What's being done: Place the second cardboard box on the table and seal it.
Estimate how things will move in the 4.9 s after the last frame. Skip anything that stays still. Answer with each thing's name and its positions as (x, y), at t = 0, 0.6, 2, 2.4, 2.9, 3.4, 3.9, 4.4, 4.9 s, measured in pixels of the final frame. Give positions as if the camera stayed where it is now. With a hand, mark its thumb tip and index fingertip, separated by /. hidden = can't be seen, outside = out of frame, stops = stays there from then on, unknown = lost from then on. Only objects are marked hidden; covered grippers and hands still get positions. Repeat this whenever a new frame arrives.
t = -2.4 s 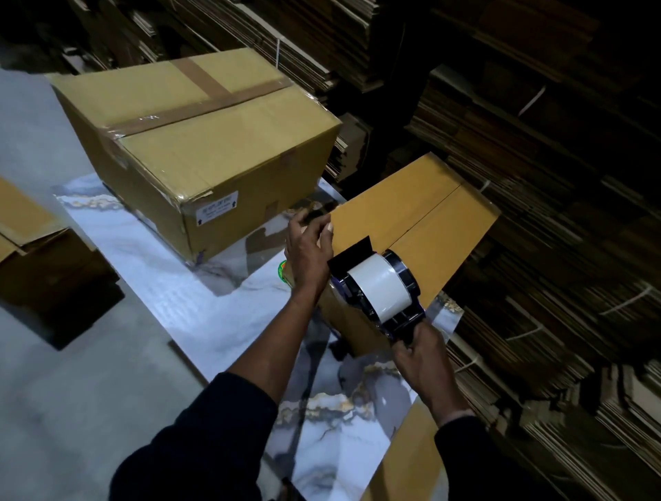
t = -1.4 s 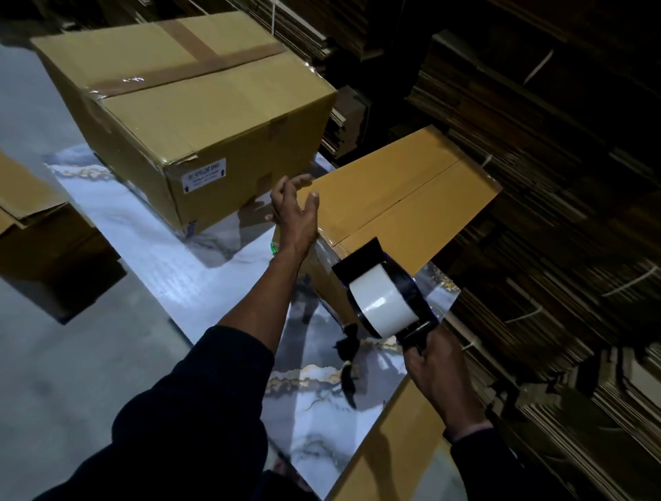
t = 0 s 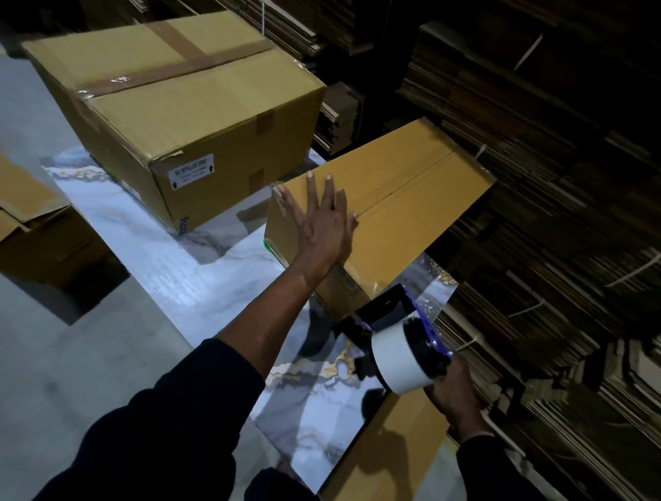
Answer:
blue tape dispenser: (403, 346) (414, 351) (400, 318) (409, 306) (434, 293) (454, 195) (427, 175) stops
orange-brown cardboard box: (380, 207) (384, 207) (380, 201) (378, 202) (379, 200) (370, 206) (363, 207) (358, 207) (355, 199)
left hand: (353, 211)/(336, 194) (383, 242)/(382, 221) (388, 243)/(384, 221) (389, 242)/(386, 219) (389, 238)/(384, 223) (382, 229)/(380, 224) (379, 230)/(380, 224) (384, 271)/(382, 246) (384, 276)/(379, 243)
right hand: (423, 374)/(421, 373) (434, 371)/(436, 370) (435, 328)/(431, 325) (448, 310)/(447, 312) (429, 323)/(433, 308) (410, 232)/(422, 248) (392, 218)/(406, 235) stops

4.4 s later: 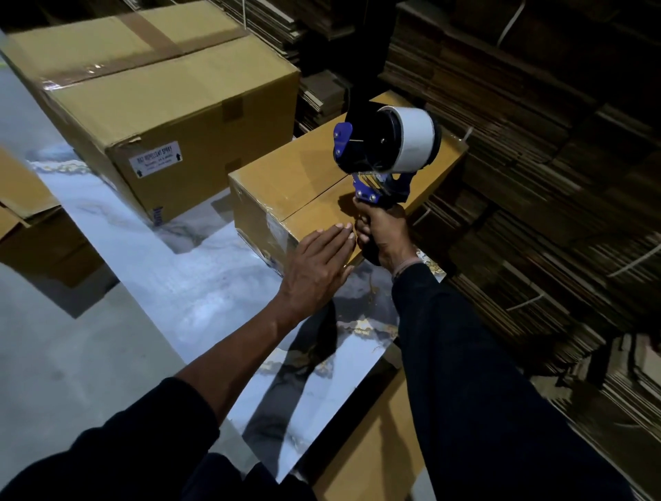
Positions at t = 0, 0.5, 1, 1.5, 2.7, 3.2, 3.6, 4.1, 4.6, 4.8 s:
blue tape dispenser: (384, 155) (386, 153) (388, 163) (387, 165) (392, 165) (385, 157) (384, 156) (386, 160) (393, 164) (406, 171)
orange-brown cardboard box: (320, 191) (319, 185) (325, 183) (328, 174) (329, 178) (326, 186) (325, 188) (328, 187) (338, 184) (339, 181)
left hand: (349, 257)/(347, 231) (349, 263)/(344, 229) (294, 234)/(310, 196) (291, 239)/(311, 193) (264, 189)/(234, 192) (292, 225)/(266, 222) (287, 240)/(268, 236) (253, 193)/(226, 193) (314, 173)/(303, 148) (319, 164)/(307, 137)

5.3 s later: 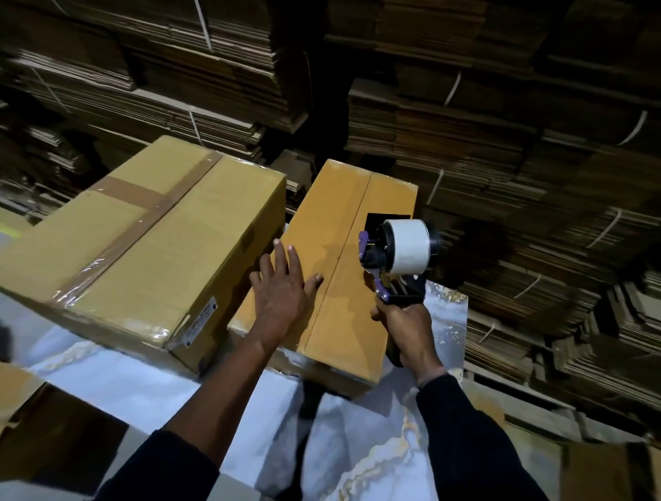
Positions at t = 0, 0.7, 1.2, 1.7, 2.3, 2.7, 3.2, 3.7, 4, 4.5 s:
blue tape dispenser: (396, 256) (439, 311) (424, 354) stops
orange-brown cardboard box: (330, 271) (320, 277) (318, 275) (318, 275) (321, 282) (328, 303) (334, 344) (329, 339) (239, 271) (33, 220)
left hand: (316, 274)/(288, 247) (369, 317)/(353, 280) (366, 317)/(353, 279) (364, 319)/(352, 279) (288, 285)/(265, 254) (295, 323)/(266, 277) (278, 382)/(265, 309) (246, 391)/(229, 277) (116, 309)/(109, 206) outside
right hand: (377, 306)/(375, 309) (409, 329)/(406, 339) (394, 366)/(392, 378) (397, 377)/(420, 396) (348, 309)/(363, 285) (365, 338)/(393, 308) (364, 403)/(413, 365) (379, 434)/(449, 360) (302, 355)/(381, 284) (39, 234)/(153, 187)

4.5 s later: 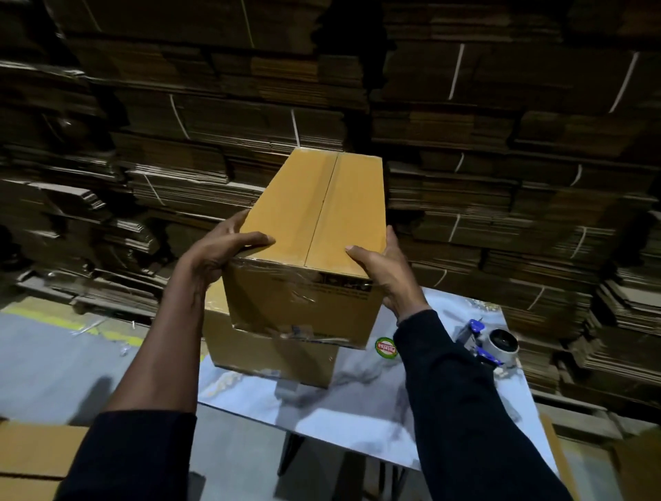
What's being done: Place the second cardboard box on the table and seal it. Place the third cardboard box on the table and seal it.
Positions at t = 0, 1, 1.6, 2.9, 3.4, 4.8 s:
orange-brown cardboard box: (310, 248) (286, 222) (294, 225) stops
long orange-brown cardboard box: (558, 455) (558, 455) (558, 455) (558, 455) (558, 455) (596, 469)
left hand: (272, 240)/(263, 212) (288, 227)/(288, 214) (478, 342)/(462, 314) outside (646, 411)/(619, 385) (578, 428)/(542, 404)
right hand: (344, 247)/(370, 224) (297, 231)/(312, 219) (490, 338)/(493, 317) outside outside (582, 433)/(598, 419)

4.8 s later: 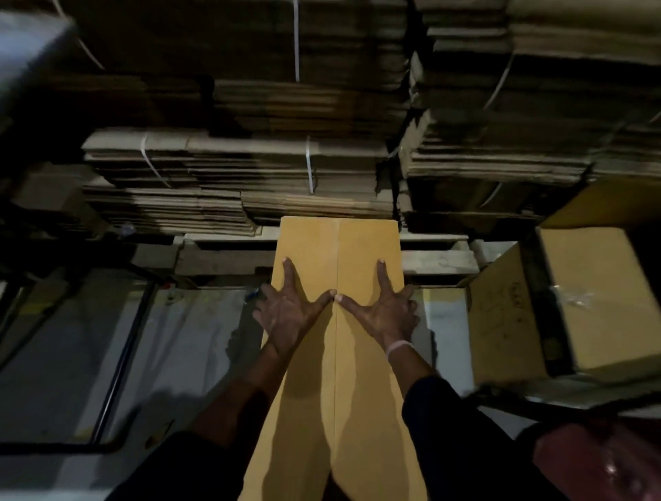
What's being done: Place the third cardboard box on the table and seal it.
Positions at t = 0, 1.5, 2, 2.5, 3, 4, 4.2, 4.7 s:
long orange-brown cardboard box: (336, 356) hidden hidden hidden outside outside outside outside

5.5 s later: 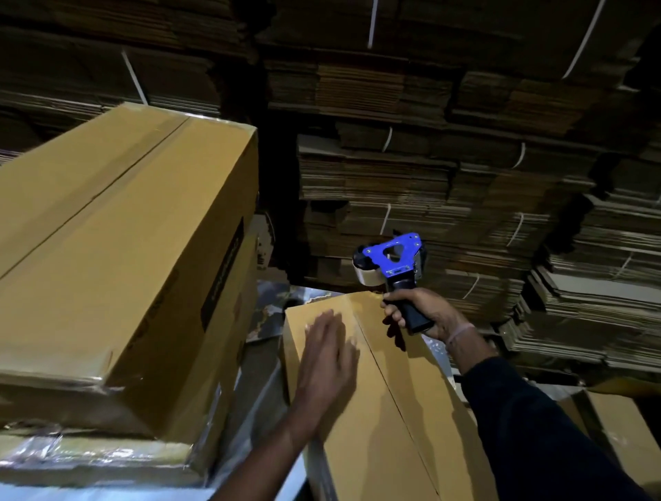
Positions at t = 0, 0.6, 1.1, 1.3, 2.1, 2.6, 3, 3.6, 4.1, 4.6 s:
blue tape dispenser: (393, 269) (383, 271) (379, 272) (379, 276) (403, 293) (401, 295) (411, 290) (410, 286) (375, 257) (369, 271)
left hand: (351, 339)/(339, 317) (362, 295)/(350, 261) (364, 294)/(344, 261) (361, 294)/(343, 265) (365, 275)/(359, 264) (375, 268)/(371, 273) (338, 261)/(343, 261) (364, 284)/(366, 276) (339, 284)/(337, 282) (329, 297)/(336, 294)
right hand: (383, 297)/(382, 305) (388, 321)/(385, 323) (383, 323)/(384, 322) (386, 324)/(387, 323) (411, 339)/(408, 344) (411, 340)/(418, 343) (421, 332)/(405, 335) (418, 317)/(404, 318) (383, 297)/(375, 305) (374, 310)/(368, 318)

